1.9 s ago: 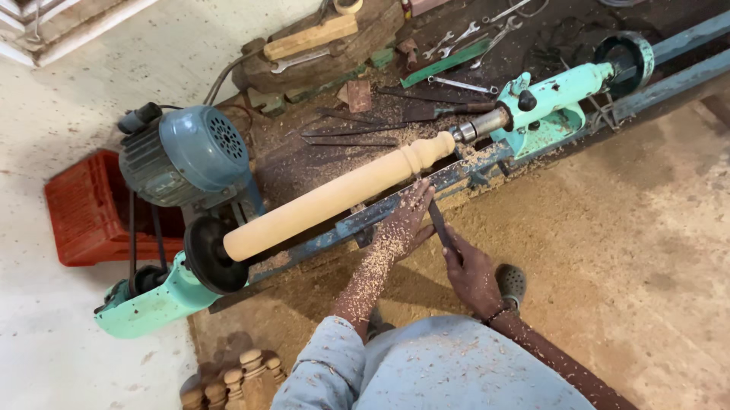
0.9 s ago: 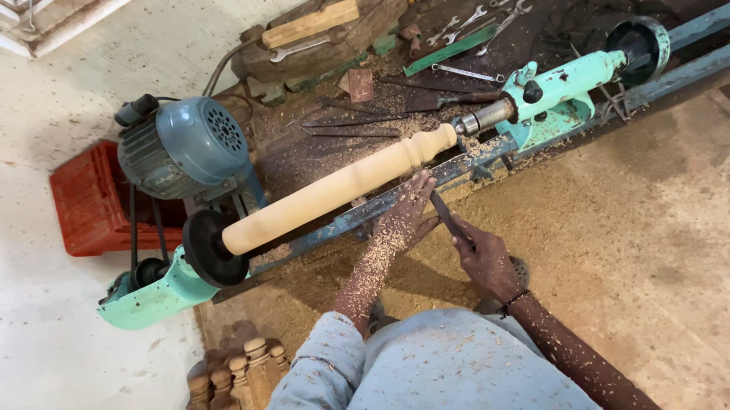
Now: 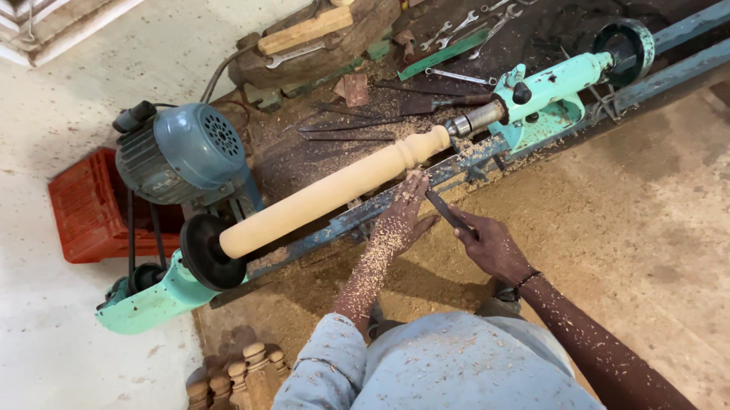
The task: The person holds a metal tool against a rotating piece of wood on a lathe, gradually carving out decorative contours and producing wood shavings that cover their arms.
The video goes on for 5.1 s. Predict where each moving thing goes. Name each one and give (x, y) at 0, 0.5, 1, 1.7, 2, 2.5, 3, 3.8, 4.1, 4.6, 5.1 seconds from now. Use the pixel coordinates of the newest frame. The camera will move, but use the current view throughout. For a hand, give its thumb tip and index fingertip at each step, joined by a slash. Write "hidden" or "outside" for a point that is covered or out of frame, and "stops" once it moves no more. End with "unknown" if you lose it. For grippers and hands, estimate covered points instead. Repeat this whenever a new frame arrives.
flat dark metal turning chisel: (449, 214) (450, 211) (444, 214) (435, 226) (435, 227) (445, 220) (451, 213) (447, 217) (446, 223) (437, 228) (443, 219)
right hand: (457, 232)/(451, 207) (457, 226)/(452, 204) (453, 233)/(450, 210) (438, 246)/(441, 224) (436, 249)/(442, 224) (450, 241)/(450, 216) (461, 233)/(457, 210) (455, 236)/(453, 212) (451, 245)/(453, 220) (438, 251)/(444, 226) (452, 245)/(452, 218)

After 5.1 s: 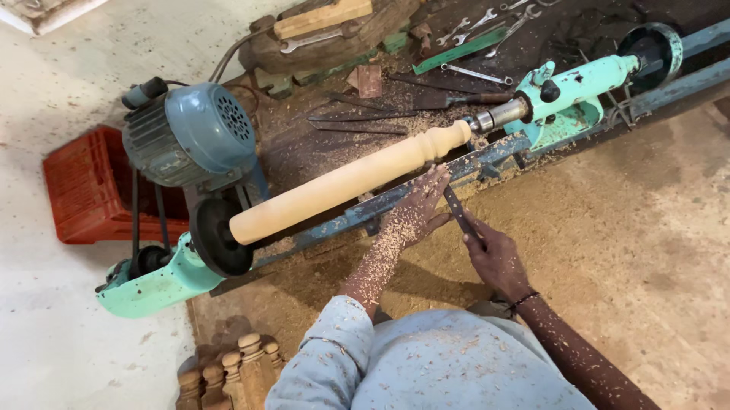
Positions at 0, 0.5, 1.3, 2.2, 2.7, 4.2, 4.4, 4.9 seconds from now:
flat dark metal turning chisel: (460, 213) (465, 207) (463, 209) (470, 203) (472, 200) (473, 204) (462, 215) (403, 242)
left hand: (455, 216)/(444, 173) (454, 215)/(444, 172) (457, 216)/(445, 172) (457, 209)/(448, 166) (458, 208)/(448, 165) (461, 211)/(451, 166) (452, 219)/(440, 178) (394, 240)/(377, 208)
right hand: (467, 238)/(469, 212) (478, 231)/(473, 207) (472, 232)/(469, 206) (478, 221)/(472, 196) (485, 218)/(477, 194) (479, 222)/(474, 197) (471, 236)/(468, 210) (416, 263)/(406, 235)

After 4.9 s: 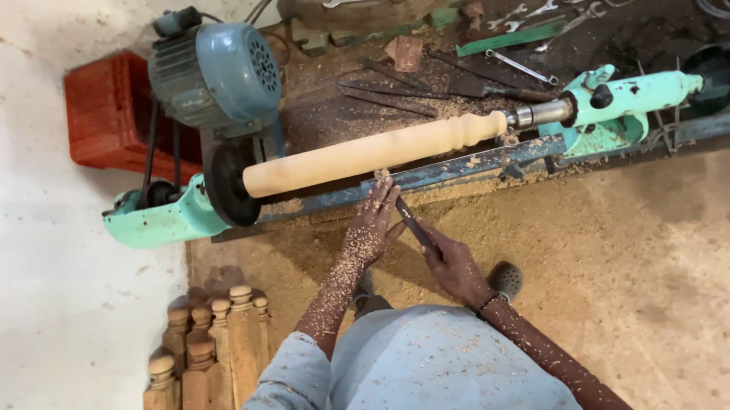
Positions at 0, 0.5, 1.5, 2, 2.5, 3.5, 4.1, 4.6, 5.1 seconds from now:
right hand: (425, 249)/(420, 219) (417, 246)/(413, 219) (411, 245)/(409, 218) (411, 243)/(409, 216) (413, 244)/(411, 217) (420, 249)/(412, 221) stops

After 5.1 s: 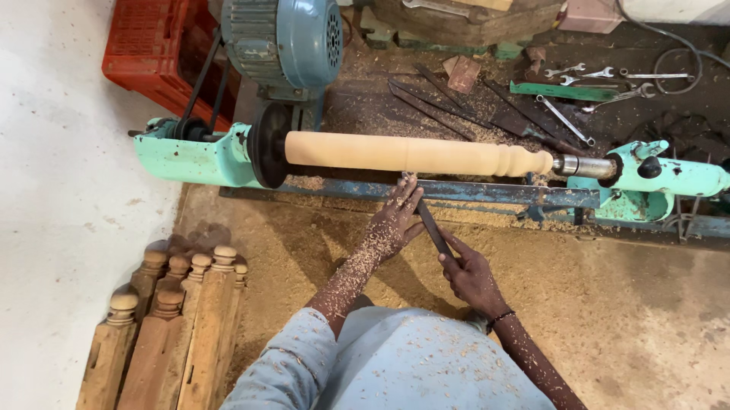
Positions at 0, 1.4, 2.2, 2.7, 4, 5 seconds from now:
flat dark metal turning chisel: (432, 228) (433, 226) (433, 227) (433, 228) (433, 228) (488, 240)
left hand: (425, 224)/(419, 187) (424, 223)/(419, 185) (422, 223)/(418, 185) (425, 223)/(419, 184) (425, 223)/(418, 185) (481, 235)/(486, 194)
right hand: (442, 258)/(440, 229) (441, 255)/(440, 227) (441, 254)/(440, 226) (439, 254)/(439, 227) (441, 254)/(441, 226) (489, 271)/(497, 246)

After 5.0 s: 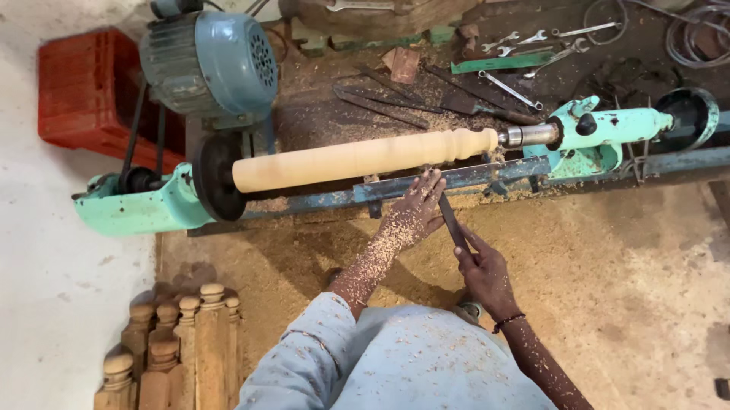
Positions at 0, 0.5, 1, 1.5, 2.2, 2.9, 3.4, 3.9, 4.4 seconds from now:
flat dark metal turning chisel: (452, 222) (463, 221) (465, 218) (469, 216) (466, 209) (439, 205) (447, 214) (469, 218) (516, 221)
left hand: (446, 218)/(442, 178) (453, 220)/(456, 176) (456, 216)/(463, 175) (459, 217)/(459, 175) (449, 215)/(443, 175) (423, 218)/(410, 181) (432, 226)/(423, 182) (461, 226)/(457, 180) (464, 187)/(468, 149)
right hand: (459, 252)/(462, 226) (462, 251)/(469, 226) (461, 248)/(471, 223) (470, 247)/(475, 223) (478, 240)/(474, 213) (457, 231)/(448, 208) (457, 242)/(455, 217) (470, 249)/(474, 225) (505, 270)/(515, 246)

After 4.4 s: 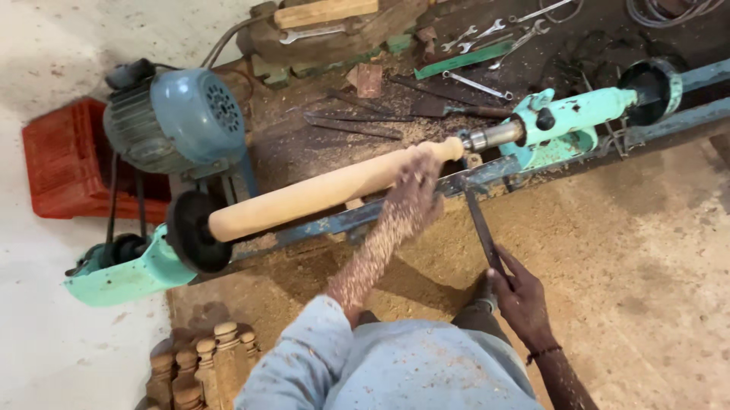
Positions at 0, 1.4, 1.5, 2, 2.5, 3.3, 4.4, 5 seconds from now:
flat dark metal turning chisel: (484, 231) (498, 53) (481, 67) (430, 118) (423, 121) stops
left hand: (438, 194)/(434, 157) (447, 164)/(440, 151) (446, 165)/(437, 152) (466, 132)/(448, 120) (459, 133)/(443, 121) (464, 130)/(447, 123) (550, 89)/(525, 87) (585, 105)/(554, 104)
right hand: (491, 273)/(498, 246) (532, 58)/(540, 59) (513, 63)/(522, 67) (474, 121)/(468, 122) (459, 129)/(454, 127) (514, 104)/(511, 103) (572, 65)/(562, 69) (646, 52)/(640, 57)

